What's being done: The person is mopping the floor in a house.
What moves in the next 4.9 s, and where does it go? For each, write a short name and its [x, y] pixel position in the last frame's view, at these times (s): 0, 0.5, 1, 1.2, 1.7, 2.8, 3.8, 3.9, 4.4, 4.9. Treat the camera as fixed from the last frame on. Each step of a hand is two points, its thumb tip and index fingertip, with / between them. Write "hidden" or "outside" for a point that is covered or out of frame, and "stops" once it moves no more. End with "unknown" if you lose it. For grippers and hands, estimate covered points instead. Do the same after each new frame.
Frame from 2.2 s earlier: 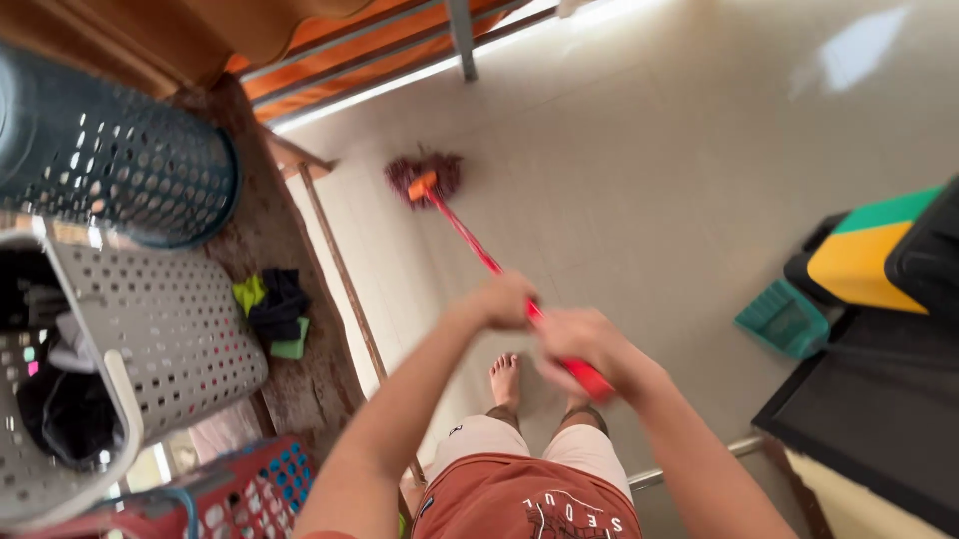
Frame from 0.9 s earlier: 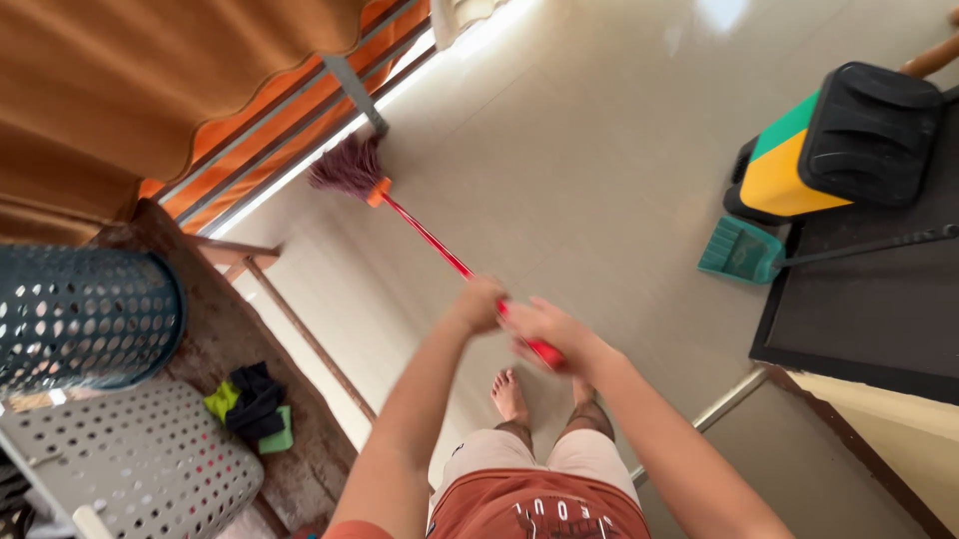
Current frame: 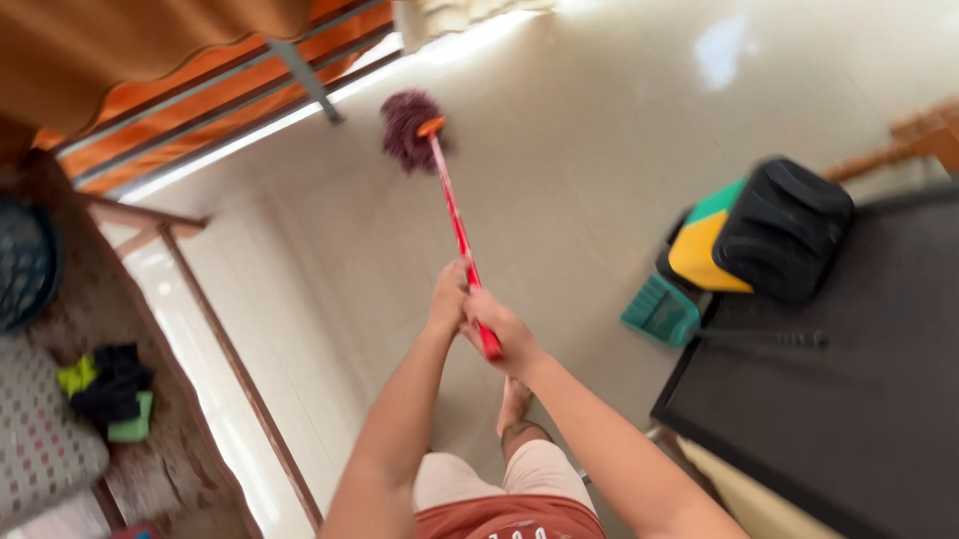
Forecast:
red-handled string mop: [457, 225] [417, 274] [418, 431] [422, 369] [430, 216] [530, 348] outside outside outside outside
left hand: [475, 290]/[471, 265] [433, 327]/[435, 319] outside/[436, 525] [435, 467]/[433, 446] [469, 313]/[450, 288] [542, 490]/[522, 458] outside outside outside outside
right hand: [463, 329]/[466, 325] [411, 430]/[421, 403] outside/[427, 535] [443, 450]/[435, 440] [438, 271]/[445, 258] [522, 414]/[521, 404] outside outside outside outside

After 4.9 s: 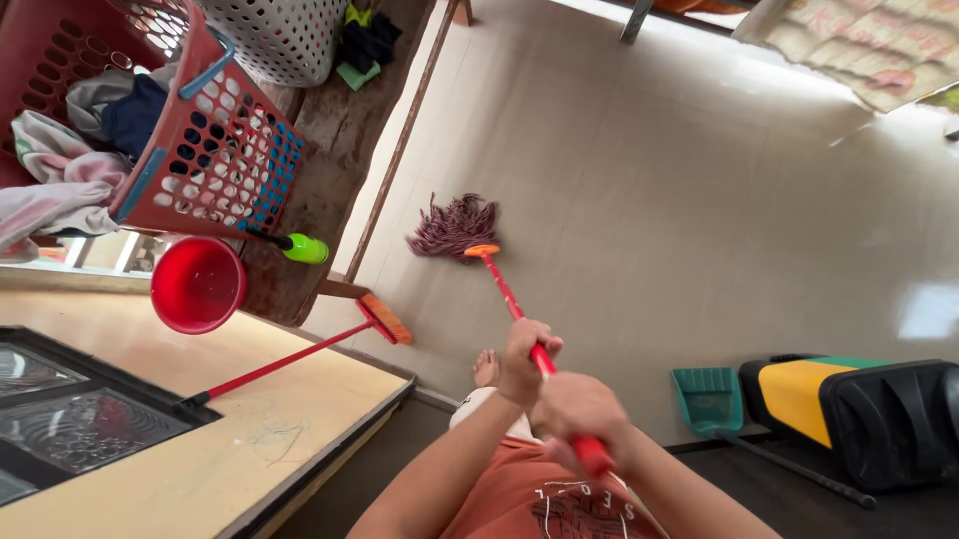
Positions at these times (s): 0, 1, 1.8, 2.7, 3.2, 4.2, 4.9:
red-handled string mop: [511, 304] [441, 251] [472, 189] [676, 277] [668, 198] [853, 434] [752, 320]
left hand: [560, 339]/[548, 344] [520, 296]/[492, 303] [508, 233]/[497, 231] [665, 328]/[648, 325] [631, 261]/[632, 256] [744, 479]/[764, 479] [711, 367]/[689, 355]
right hand: [546, 447]/[572, 443] [489, 308]/[494, 316] [467, 263]/[469, 261] [659, 367]/[675, 372] [649, 264]/[658, 270] [868, 523]/[854, 525] [710, 360]/[724, 382]

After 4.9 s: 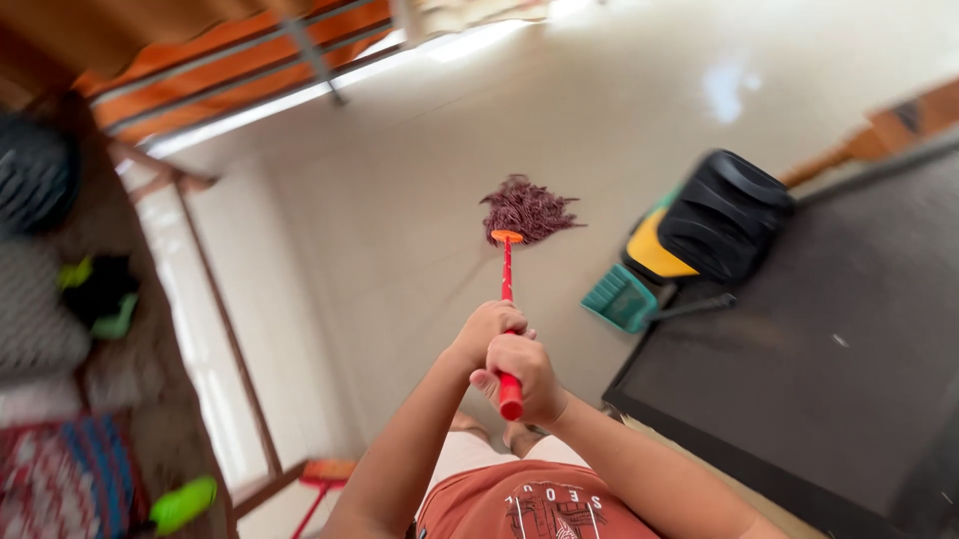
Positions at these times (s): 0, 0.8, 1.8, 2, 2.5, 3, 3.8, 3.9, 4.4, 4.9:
red-handled string mop: [508, 292] [177, 521] outside outside outside outside outside outside outside outside
neon green spray bottle: [177, 508] [177, 508] [175, 511] [161, 522] [184, 533] outside outside outside outside outside
left hand: [532, 334]/[512, 338] [271, 487]/[259, 489] outside outside outside outside outside outside outside outside
right hand: [473, 371]/[500, 374] outside [156, 525]/[161, 509] [148, 530]/[147, 520] [160, 534]/[151, 524] outside outside outside outside outside

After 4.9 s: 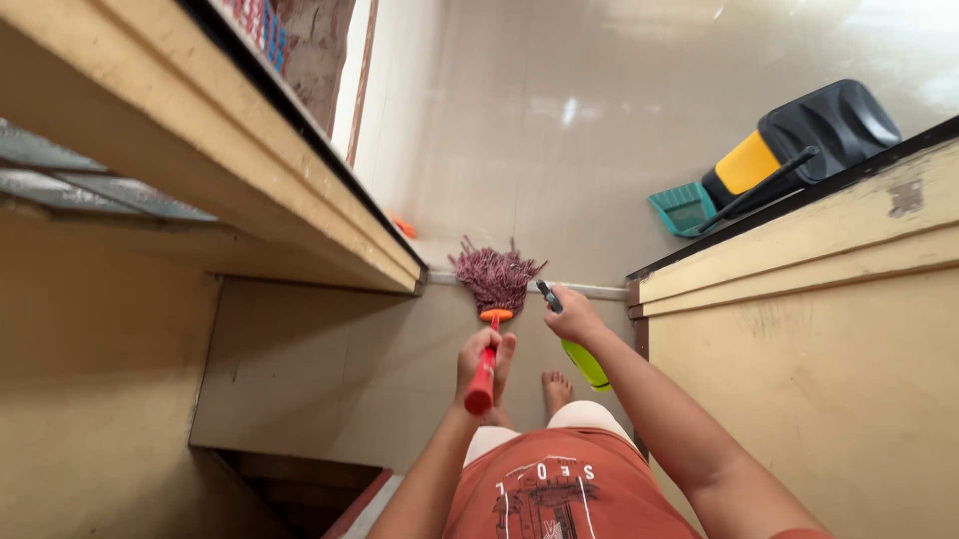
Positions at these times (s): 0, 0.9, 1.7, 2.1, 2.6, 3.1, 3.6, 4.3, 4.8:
red-handled string mop: [491, 341] [528, 328] [504, 363] [432, 514] outside outside outside outside [528, 343]
neon green spray bottle: [578, 350] [628, 338] [591, 331] [408, 486] outside outside outside outside hidden
left hand: [513, 335]/[499, 351] [552, 326]/[533, 344] [525, 363]/[517, 381] [458, 520]/outside outside outside outside [454, 515]/[443, 526] [614, 352]/[583, 358]
right hand: [550, 309]/[551, 298] [603, 295]/[605, 285] [558, 308]/[554, 284] [422, 453]/[387, 423] outside outside outside outside [644, 478]/[660, 451]

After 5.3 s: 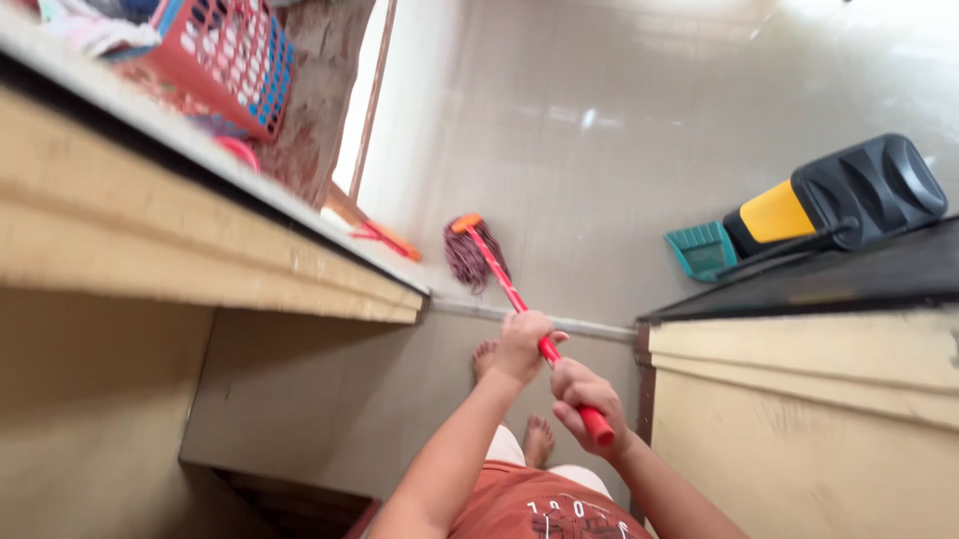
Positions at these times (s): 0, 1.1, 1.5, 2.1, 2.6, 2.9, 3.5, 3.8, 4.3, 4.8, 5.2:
red-handled string mop: [511, 295] [576, 299] [568, 251] [507, 124] [635, 259] [619, 267] [557, 156] [615, 265] [656, 294] [619, 163] [682, 274]
left hand: [566, 340]/[548, 340] [659, 347]/[629, 352] [608, 298]/[585, 301] [513, 201]/[527, 168] [686, 346]/[674, 333] [635, 359]/[649, 351] [547, 225]/[555, 222] [644, 375]/[640, 361] [639, 384]/[654, 375] [568, 229]/[599, 208] [647, 363]/[655, 357]
right hand: [554, 405]/[571, 410] [674, 388]/[693, 385] [605, 334]/[610, 338] [520, 184]/[523, 177] [733, 322]/[721, 335] [678, 350]/[670, 350] [542, 238]/[557, 231] [668, 368]/[661, 372] [690, 383]/[686, 375] [588, 199]/[595, 208] [706, 346]/[699, 343]

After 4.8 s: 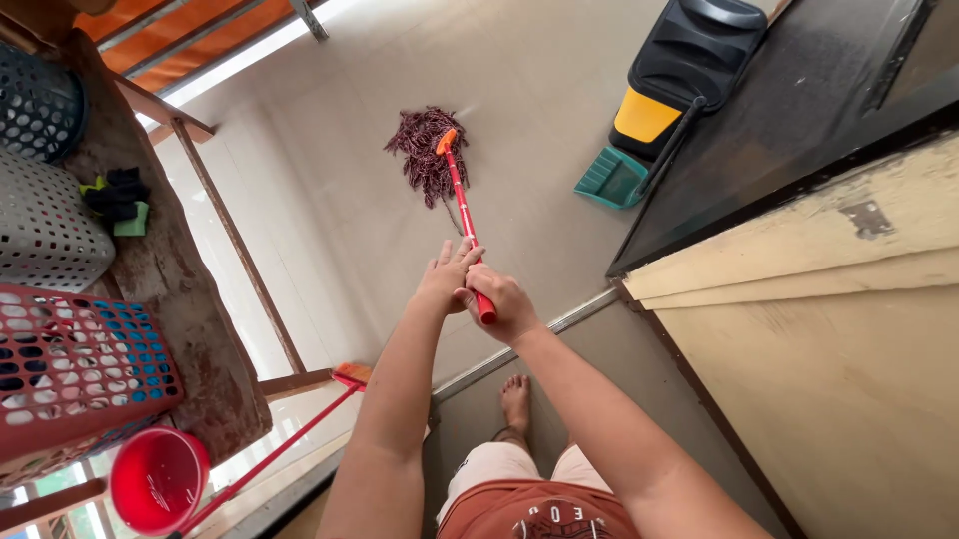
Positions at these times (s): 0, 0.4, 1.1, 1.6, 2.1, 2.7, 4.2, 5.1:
red-handled string mop: [465, 219] [582, 296] [615, 271] [595, 222] [681, 366] [473, 465] [502, 443] [586, 398]
left hand: [473, 291]/[485, 253] [619, 376]/[621, 367] [619, 338]/[628, 335] [625, 288]/[615, 281] [771, 390]/[748, 389] [540, 424]/[525, 436] [556, 411]/[546, 422] [623, 376]/[604, 391]
right hand: [456, 290]/[469, 288] [640, 383]/[633, 382] [632, 375]/[635, 369] [626, 303]/[629, 301] [851, 440]/[848, 459] [568, 530]/[582, 529] [620, 530]/[632, 528] [669, 510]/[693, 499]

